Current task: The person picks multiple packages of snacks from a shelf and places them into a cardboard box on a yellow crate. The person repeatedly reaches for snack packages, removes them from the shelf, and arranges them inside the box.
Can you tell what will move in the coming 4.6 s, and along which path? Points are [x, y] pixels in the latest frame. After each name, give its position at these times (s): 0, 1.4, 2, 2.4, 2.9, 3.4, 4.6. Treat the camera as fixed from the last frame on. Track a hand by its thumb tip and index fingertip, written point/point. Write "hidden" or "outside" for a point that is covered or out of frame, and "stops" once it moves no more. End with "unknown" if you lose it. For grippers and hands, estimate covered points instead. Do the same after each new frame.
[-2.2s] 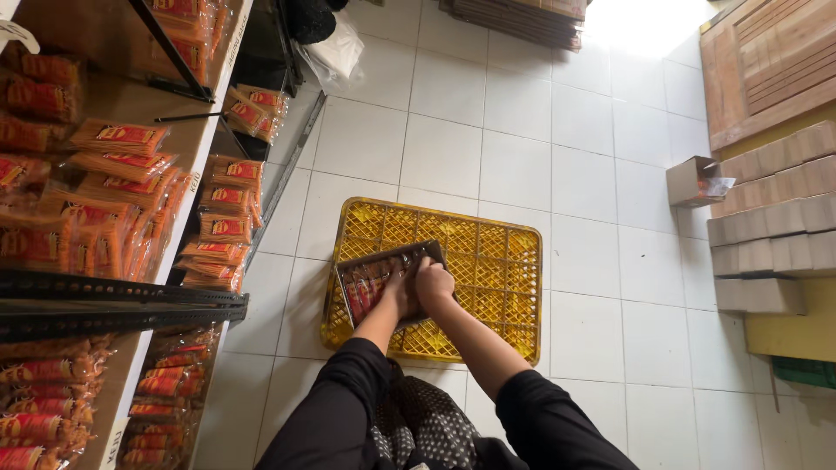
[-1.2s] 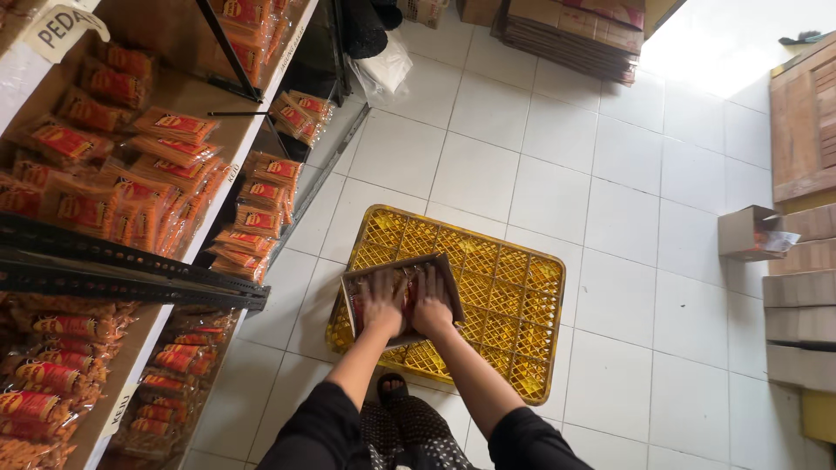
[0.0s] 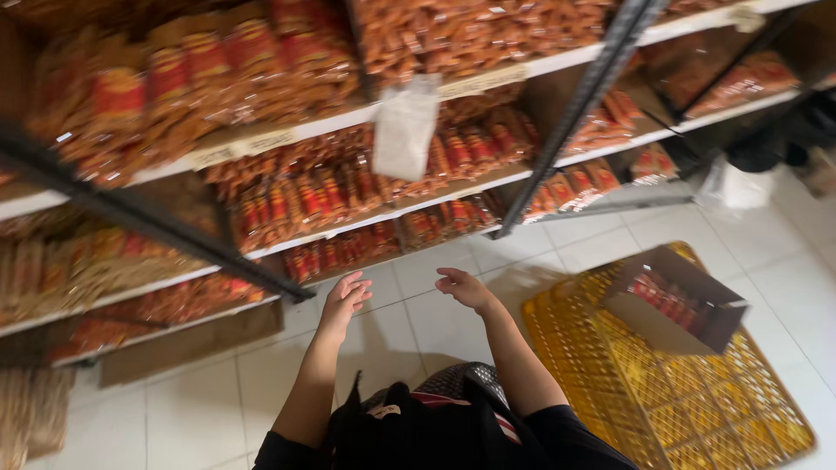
packet of orange twisted snacks: hidden hidden outside outside outside outside [426, 113]
left hand: [361, 286]/[361, 274] [358, 224]/[362, 214] [304, 102]/[313, 84] [303, 97]/[309, 82] [341, 87]/[340, 66] [389, 61]/[386, 38] [437, 135]/[436, 98]
right hand: [440, 286]/[439, 273] [439, 188]/[441, 170] [372, 44]/outside outside outside [452, 47]/[466, 27] [483, 86]/[499, 70]

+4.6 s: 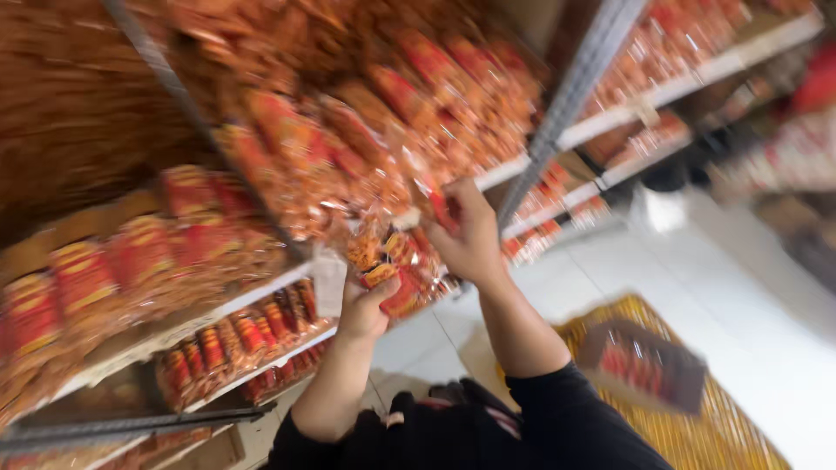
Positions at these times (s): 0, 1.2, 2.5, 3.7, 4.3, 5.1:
packet of orange twisted snacks: [379, 258] [538, 339] [584, 350] [621, 343] hidden hidden
packet of orange twisted snacks: [428, 193] [613, 344] [622, 352] hidden hidden hidden
left hand: [398, 282]/[385, 237] [545, 335]/[543, 334] [597, 338]/[593, 347] [585, 339]/[569, 334] [318, 431]/[325, 419] [284, 433]/[291, 421]
right hand: [432, 222]/[444, 205] [601, 340]/[605, 351] [616, 343]/[628, 336] [624, 339]/[641, 330] [372, 402]/[369, 393] [321, 373]/[332, 341]

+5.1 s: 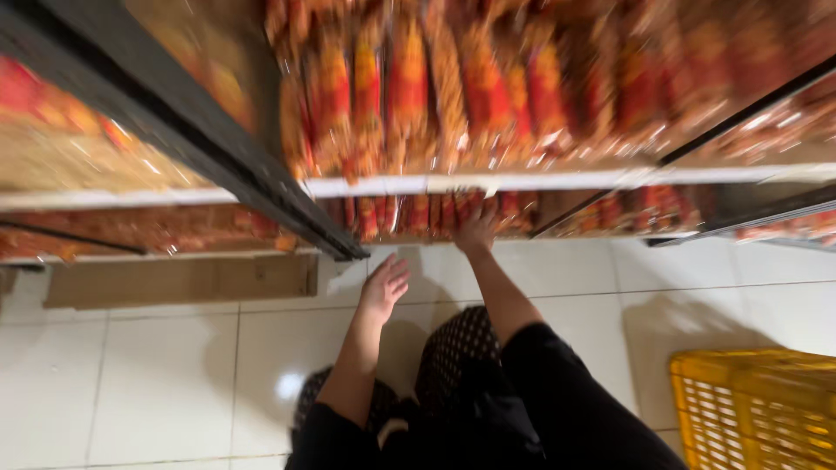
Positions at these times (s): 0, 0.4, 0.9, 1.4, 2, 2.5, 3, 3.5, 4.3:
bunch of red-labelled snack packets: [468, 209] [456, 186] [474, 240] [528, 416] outside outside outside outside outside
left hand: [384, 263]/[393, 256] [393, 258]/[401, 249] [436, 276]/[441, 269] [514, 428]/[533, 396] outside outside outside outside outside
right hand: [449, 225]/[482, 194] [442, 211]/[472, 166] [470, 254]/[476, 233] outside/[565, 425] outside outside outside outside outside

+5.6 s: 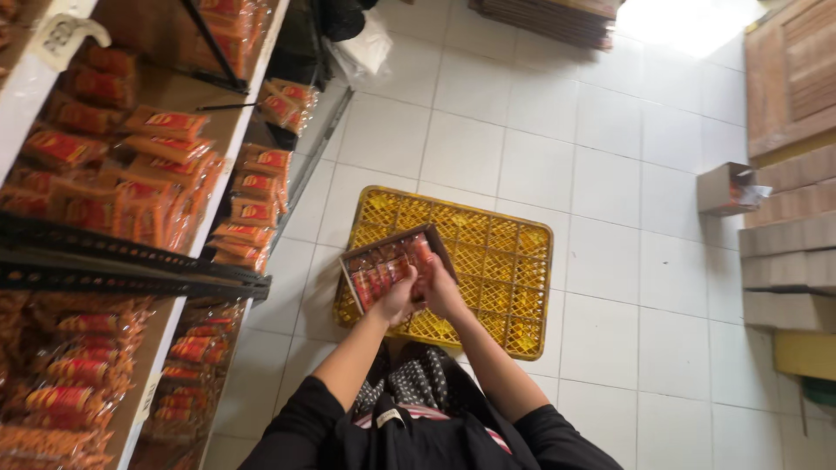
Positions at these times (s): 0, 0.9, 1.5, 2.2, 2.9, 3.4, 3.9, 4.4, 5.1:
bunch of red-labelled snack packets: [418, 261] [408, 279] [406, 286] hidden hidden hidden hidden hidden hidden
left hand: [414, 267]/[433, 277] [403, 303]/[400, 267] [409, 306]/[398, 273] outside/[229, 464] outside outside outside outside outside
right hand: [423, 279]/[434, 258] [421, 273]/[429, 265] [402, 302]/[420, 292] [273, 383]/[262, 359] outside outside outside outside outside

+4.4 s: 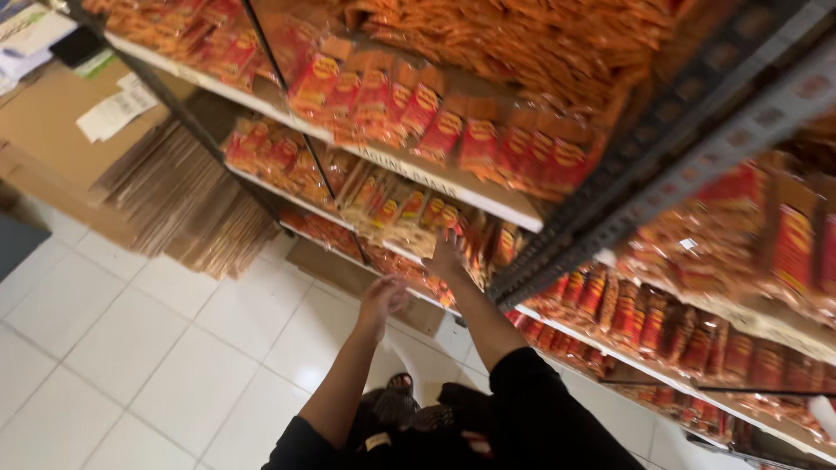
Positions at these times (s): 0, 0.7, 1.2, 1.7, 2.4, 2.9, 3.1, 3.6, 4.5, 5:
bunch of pale stick snack packets: [441, 219] [462, 239] [370, 251] [335, 254] [486, 368] outside outside outside outside outside
left hand: [395, 285]/[398, 276] [407, 262]/[414, 258] [373, 256]/[376, 246] [341, 263]/[342, 255] [492, 376]/[500, 364] outside outside outside outside outside
right hand: [422, 261]/[439, 224] [482, 218]/[483, 209] [414, 223]/[415, 216] [437, 193]/[440, 188] [468, 391]/[507, 389] outside outside outside outside outside

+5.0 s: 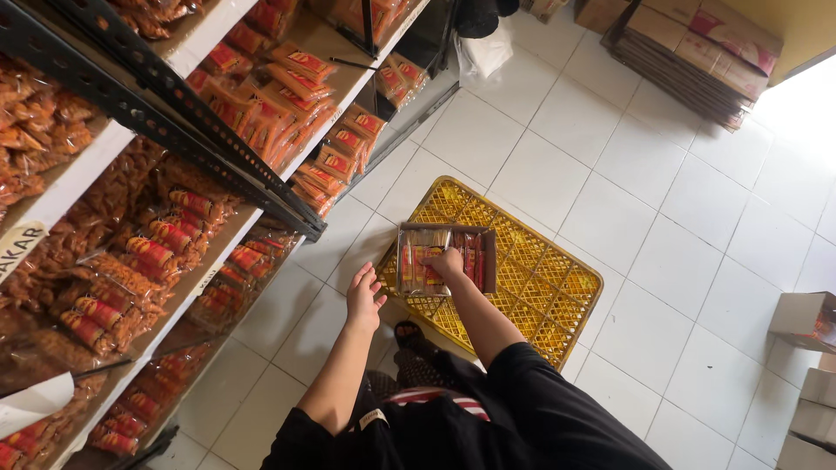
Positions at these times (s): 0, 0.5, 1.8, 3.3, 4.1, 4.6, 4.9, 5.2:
white paper order slip: [33, 405] [33, 405] outside outside outside outside outside outside
bunch of pale stick snack packets: [427, 260] [423, 260] [313, 340] hidden hidden hidden hidden hidden
left hand: [371, 271]/[370, 264] [369, 275]/[369, 267] outside outside outside outside outside outside
right hand: [418, 260]/[431, 264] [412, 289]/[412, 255] outside outside outside outside outside outside

